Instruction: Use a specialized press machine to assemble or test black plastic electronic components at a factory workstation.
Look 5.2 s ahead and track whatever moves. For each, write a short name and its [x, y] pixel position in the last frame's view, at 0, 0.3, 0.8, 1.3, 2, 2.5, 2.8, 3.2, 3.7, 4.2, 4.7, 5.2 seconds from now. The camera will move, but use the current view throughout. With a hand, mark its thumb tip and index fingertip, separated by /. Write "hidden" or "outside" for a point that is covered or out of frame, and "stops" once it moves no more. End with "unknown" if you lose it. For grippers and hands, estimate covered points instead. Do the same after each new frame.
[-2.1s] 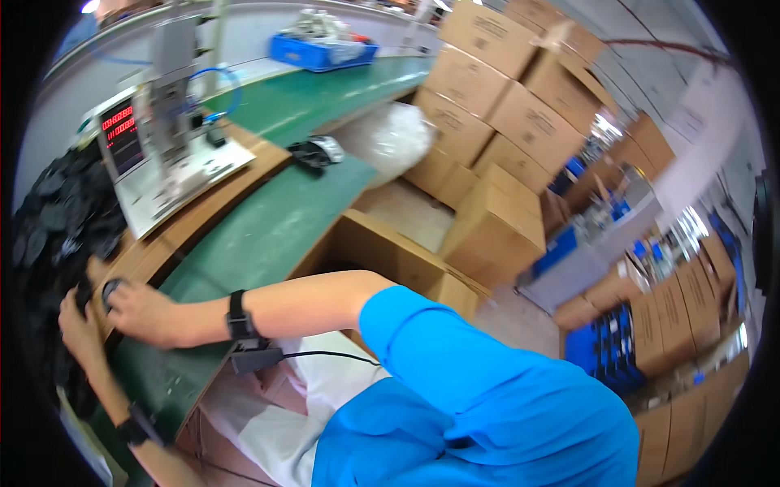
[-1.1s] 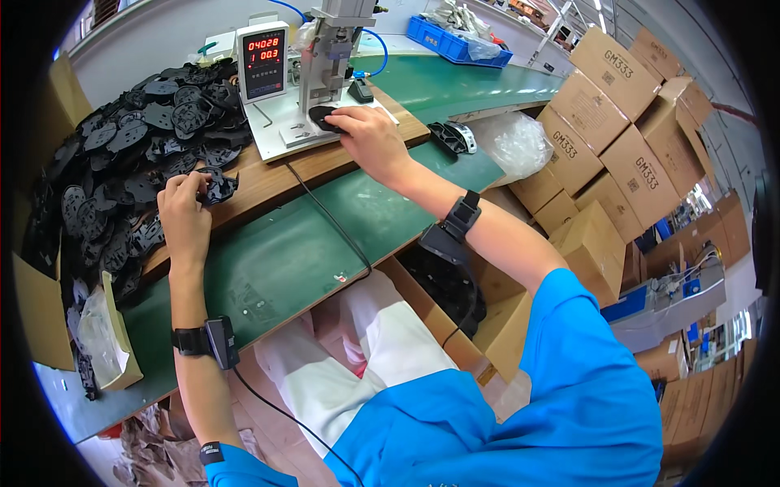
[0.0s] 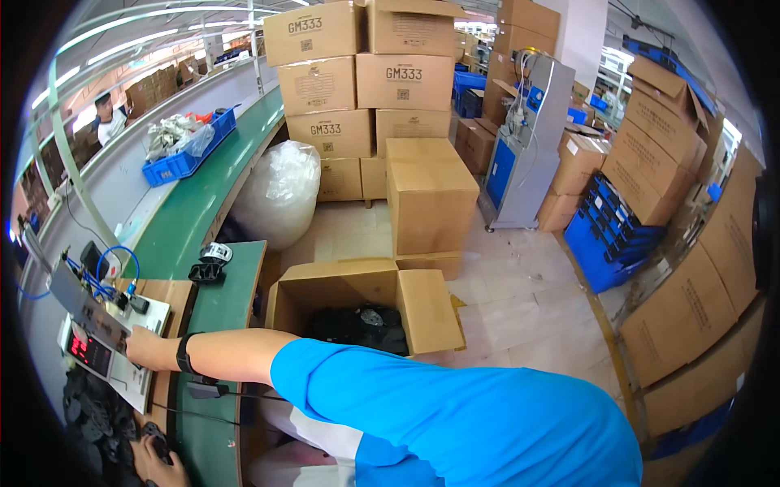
black oval plastic plate: [136, 351] [135, 352] [135, 355] [135, 355] [142, 351] [141, 352] [141, 353] [141, 353] [139, 351] [267, 342] [379, 342] hidden
black oval plastic plate: [157, 443] [160, 442] [162, 449] [163, 453] [155, 444] [151, 444] [153, 445] [150, 441] [144, 437] [140, 426] [137, 348] [137, 351]
left hand: [172, 452]/[154, 438] [173, 451]/[153, 438] [172, 448]/[154, 439] [172, 463]/[154, 447] [168, 450]/[152, 441] [162, 451]/[148, 442] [164, 450]/[152, 444] [156, 447]/[143, 438] [157, 451]/[138, 433] [156, 448]/[141, 426] [149, 364]/[142, 343] [150, 364]/[142, 346]
right hand: [148, 360]/[147, 358] [146, 362]/[145, 360] [154, 363]/[150, 361] [153, 364]/[148, 362] [157, 355]/[145, 353] [157, 354]/[144, 352] [157, 354]/[144, 352] [156, 354]/[145, 353] [152, 348]/[141, 348] [282, 340]/[266, 339] [377, 344]/[372, 340] [377, 356]/[376, 353]

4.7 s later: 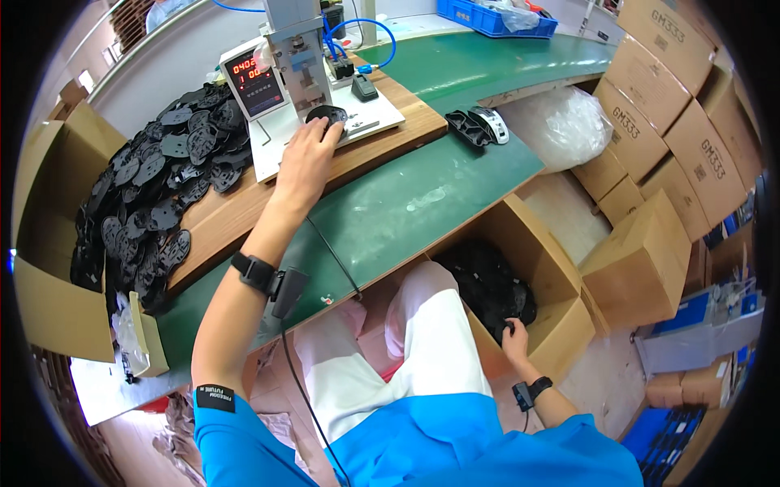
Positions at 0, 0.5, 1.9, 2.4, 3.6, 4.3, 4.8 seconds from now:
black oval plastic plate: [325, 121] [321, 122] [324, 126] [335, 126] [340, 170] [515, 335] [503, 334]
black oval plastic plate: hidden hidden hidden hidden [259, 166] [321, 119] [320, 124]
left hand: [322, 144]/[337, 121] [323, 145]/[333, 123] [340, 141]/[328, 112] [296, 154]/[281, 117] [247, 192]/[244, 172] [315, 144]/[326, 121] [316, 150]/[328, 126]
right hand: [508, 326]/[508, 319] [492, 330]/[494, 326] [351, 148]/[332, 121] [354, 137]/[339, 123] [360, 186]/[352, 166] [515, 345]/[515, 332] [500, 337]/[503, 327]

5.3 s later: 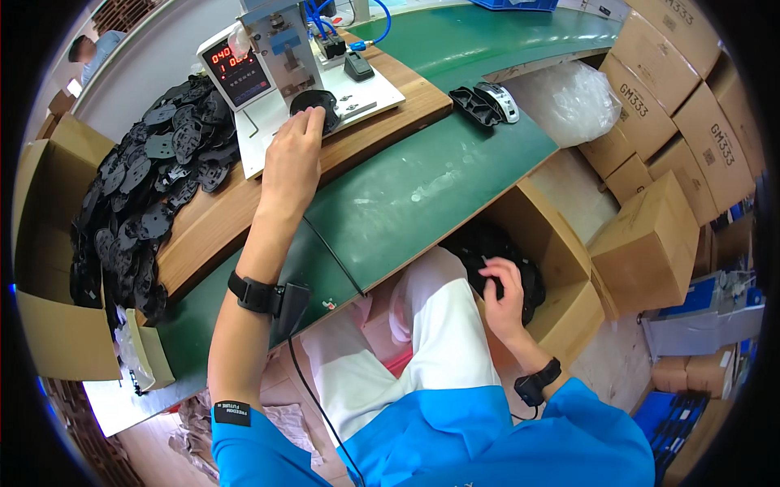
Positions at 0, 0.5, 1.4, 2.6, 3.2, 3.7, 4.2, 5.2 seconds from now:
black oval plastic plate: [314, 110] [317, 104] [316, 108] [322, 102] [521, 303] [516, 320] hidden hidden
black oval plastic plate: hidden hidden [158, 274] [256, 154] [312, 105] [313, 106] [313, 108] [319, 109]
left hand: [307, 139]/[317, 108] [309, 134]/[302, 84] [168, 296]/[159, 285] [255, 177]/[250, 153] [318, 129]/[332, 106] [314, 133]/[329, 109] [317, 135]/[328, 91] [221, 214]/[199, 196]
right hand: [488, 286]/[485, 276] [333, 124]/[325, 111] [337, 111]/[329, 110] [345, 116]/[334, 100] [522, 310]/[523, 300] [507, 322]/[513, 314] [445, 287]/[433, 279] [341, 123]/[328, 111]

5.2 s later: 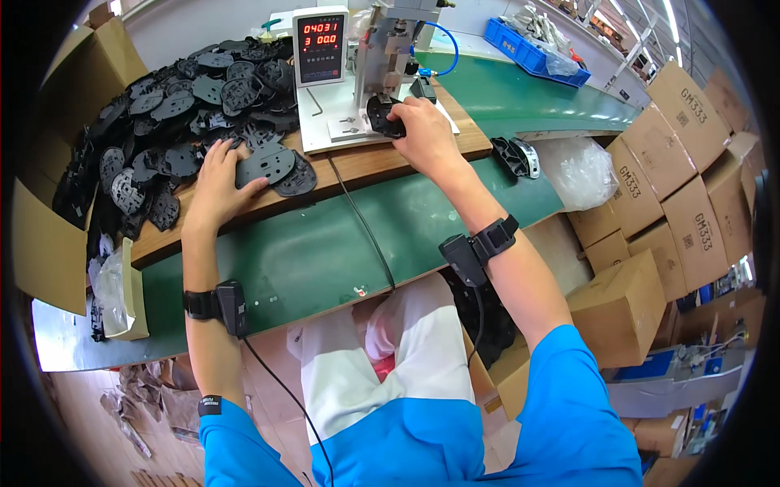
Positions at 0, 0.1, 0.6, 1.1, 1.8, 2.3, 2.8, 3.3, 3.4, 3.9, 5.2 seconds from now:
black oval plastic plate: [386, 117] [387, 117] [389, 116] [390, 113] [495, 357] [482, 364] hidden hidden hidden hidden hidden
black oval plastic plate: [264, 166] [264, 163] [258, 142] [273, 144] [387, 114] [390, 111] [388, 116] [389, 116] [385, 118] [384, 117] [391, 116]
left hand: [255, 181]/[239, 154] [256, 176]/[236, 160] [259, 147]/[249, 126] [275, 154]/[273, 132] [371, 138]/[397, 125] [369, 139]/[402, 118] [370, 142]/[393, 111] [381, 141]/[391, 105] [383, 142]/[393, 103] [273, 176]/[278, 157] [288, 183]/[296, 154]
right hand: [401, 136]/[394, 121] [402, 136]/[394, 120] [404, 136]/[396, 120] [404, 129]/[397, 114] [494, 362]/[496, 353] [480, 366]/[483, 359] [487, 318]/[488, 301] [401, 140]/[396, 113] [399, 138]/[397, 114] [401, 136]/[393, 117] [408, 134]/[400, 121]

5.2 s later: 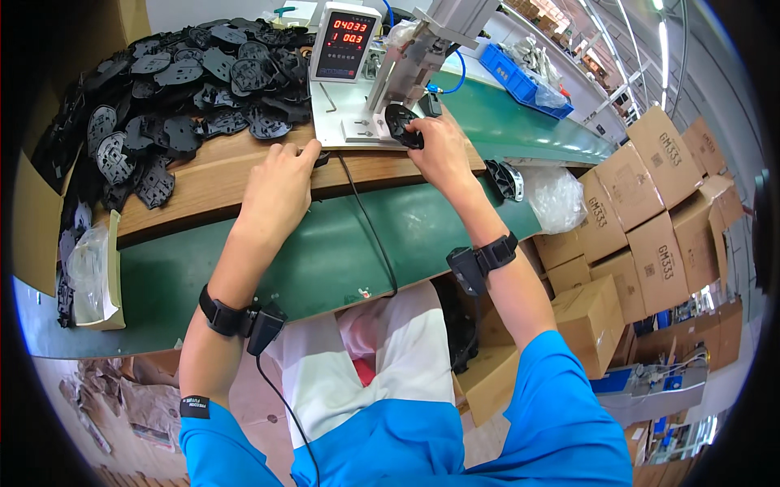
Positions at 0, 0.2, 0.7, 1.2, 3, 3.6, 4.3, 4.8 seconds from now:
black oval plastic plate: [405, 125] [407, 123] [465, 307] [454, 353] hidden hidden hidden hidden
black oval plastic plate: [314, 158] [320, 158] [357, 129] [419, 121] [404, 124] [403, 124] [402, 125] [418, 121]
black oval plastic plate: hidden hidden hidden hidden [298, 101] [278, 143] [286, 118] [286, 130]
left hand: [297, 175]/[310, 147] [301, 173]/[311, 146] [322, 160]/[349, 133] [382, 142]/[412, 128] [277, 116]/[290, 86] [266, 155]/[261, 144] [262, 131]/[266, 112] [277, 121]/[279, 104]
right hand: [416, 146]/[411, 132] [420, 141]/[415, 126] [469, 322]/[473, 307] [451, 356]/[454, 347] [410, 153]/[403, 133] [413, 154]/[404, 133] [412, 153]/[403, 133] [418, 136]/[416, 122]

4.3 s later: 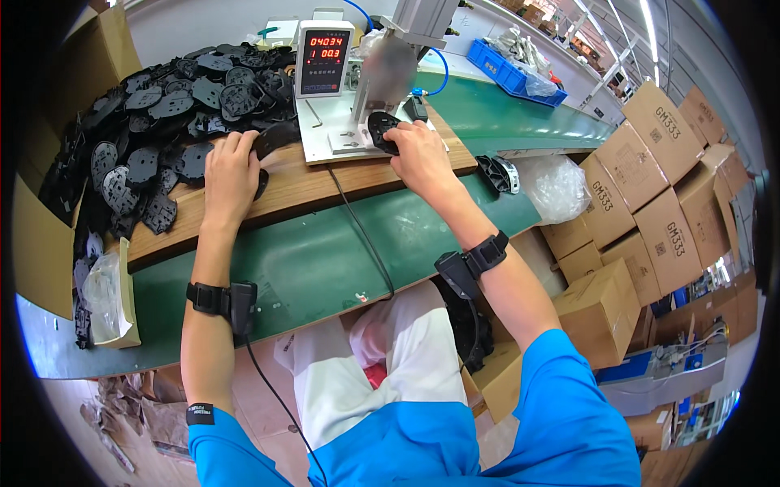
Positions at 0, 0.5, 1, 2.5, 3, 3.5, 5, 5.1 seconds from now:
black oval plastic plate: [385, 131] [396, 126] [472, 328] hidden hidden hidden hidden hidden
black oval plastic plate: [275, 138] [275, 149] [305, 136] [383, 129] [385, 130] [385, 132] [394, 132] [395, 133]
black oval plastic plate: [257, 183] [257, 183] [257, 183] [257, 183] [257, 183] [257, 183] [283, 192] [284, 193]
left hand: [254, 152]/[256, 134] [266, 142]/[265, 125] [292, 157]/[306, 136] [379, 152]/[398, 136] [385, 150]/[391, 127] [376, 152]/[388, 129] [268, 224]/[287, 192] [268, 222]/[287, 188]
right hand: [400, 157]/[390, 139] [403, 141]/[400, 127] [478, 338]/[480, 326] [452, 345]/[452, 342] [453, 343]/[452, 342] [473, 298]/[474, 287] [408, 150]/[402, 137] [408, 150]/[402, 137]

